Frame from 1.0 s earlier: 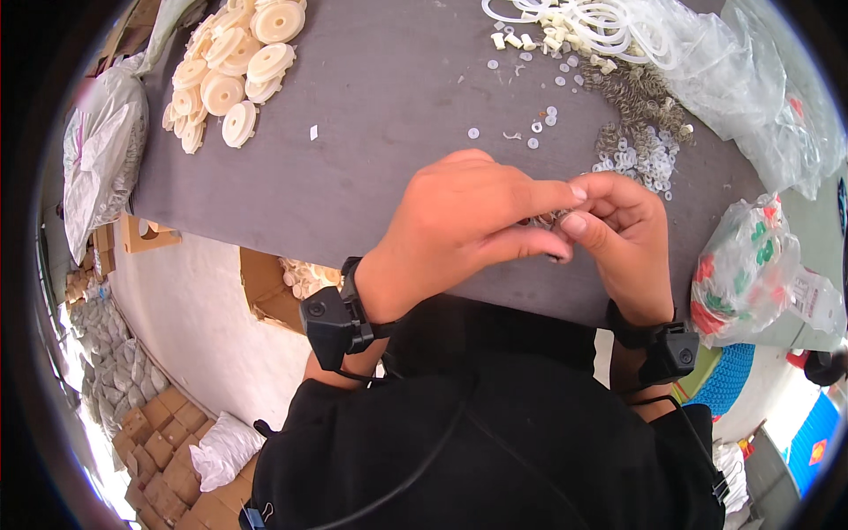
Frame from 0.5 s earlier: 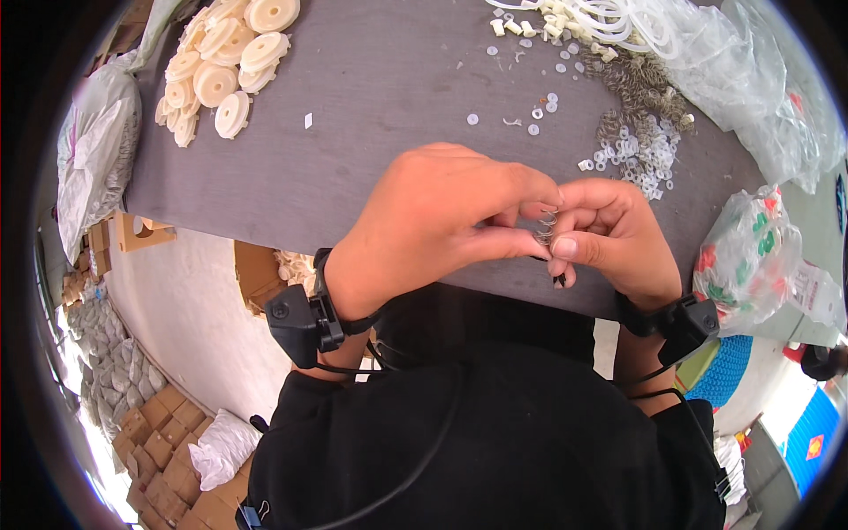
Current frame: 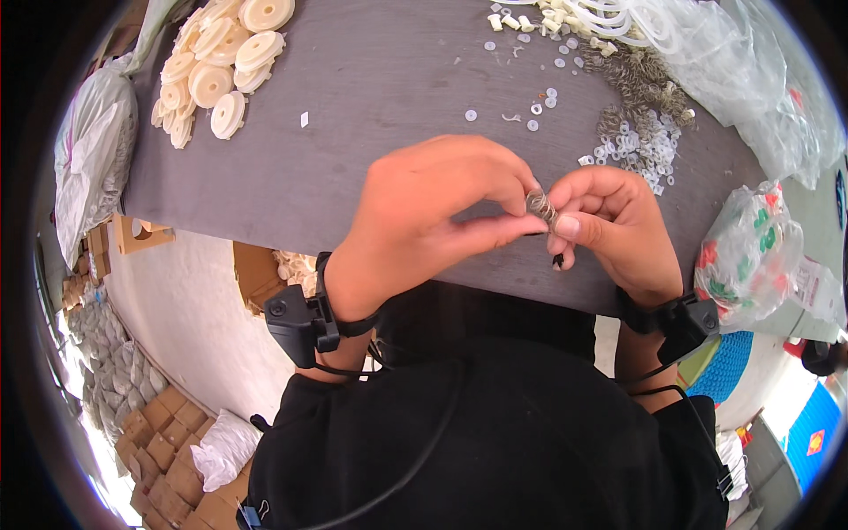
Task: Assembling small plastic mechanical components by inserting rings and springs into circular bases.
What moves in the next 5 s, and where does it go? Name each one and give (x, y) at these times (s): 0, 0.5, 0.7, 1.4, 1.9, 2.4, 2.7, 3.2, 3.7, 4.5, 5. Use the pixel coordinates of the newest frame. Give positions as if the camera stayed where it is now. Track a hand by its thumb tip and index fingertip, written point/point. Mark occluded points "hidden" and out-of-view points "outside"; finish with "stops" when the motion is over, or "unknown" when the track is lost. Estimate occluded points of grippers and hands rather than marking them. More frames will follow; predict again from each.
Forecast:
small metal coil spring: (538, 203) (520, 194) (517, 189) (522, 193) (540, 193) (541, 191) (542, 197) (535, 198) (537, 202) (468, 141) (477, 153)
small metal coil spring: (549, 215) (540, 195) (537, 191) (545, 192) (551, 188) (550, 186) (550, 196) (541, 197) (547, 221) (604, 134) (522, 141)
left hand: (524, 235)/(526, 195) (516, 217)/(521, 183) (513, 209)/(517, 179) (516, 212)/(518, 179) (521, 210)/(522, 186) (524, 210)/(526, 186) (525, 212)/(526, 187) (515, 214)/(518, 189) (515, 219)/(529, 202) (457, 160)/(459, 128) (472, 170)/(475, 136)
right hand: (558, 221)/(541, 209) (549, 208)/(541, 181) (545, 208)/(540, 176) (547, 208)/(538, 175) (557, 202)/(545, 171) (551, 204)/(541, 180) (551, 207)/(538, 184) (551, 206)/(544, 185) (547, 214)/(543, 204) (599, 143)/(600, 129) (531, 146)/(531, 130)

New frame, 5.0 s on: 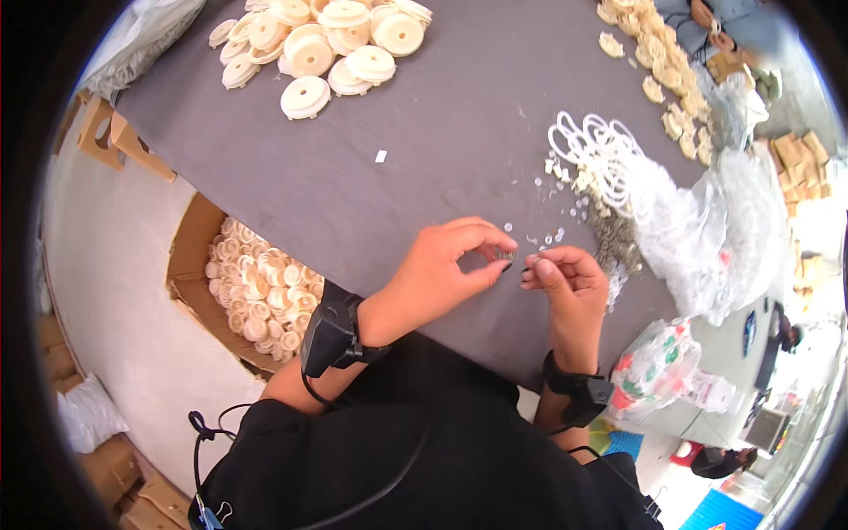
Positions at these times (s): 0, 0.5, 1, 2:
small metal coil spring: (533, 258) (530, 252) (511, 260) (542, 280)
cream circular plastic base: (371, 64) (371, 64) (371, 64) (542, 242)
left hand: (495, 266)/(509, 244) (496, 267)/(507, 240) (487, 266)/(499, 250) (507, 233)/(511, 203)
right hand: (540, 264)/(540, 252) (532, 253)/(531, 246) (512, 268)/(511, 255) (542, 292)/(541, 275)

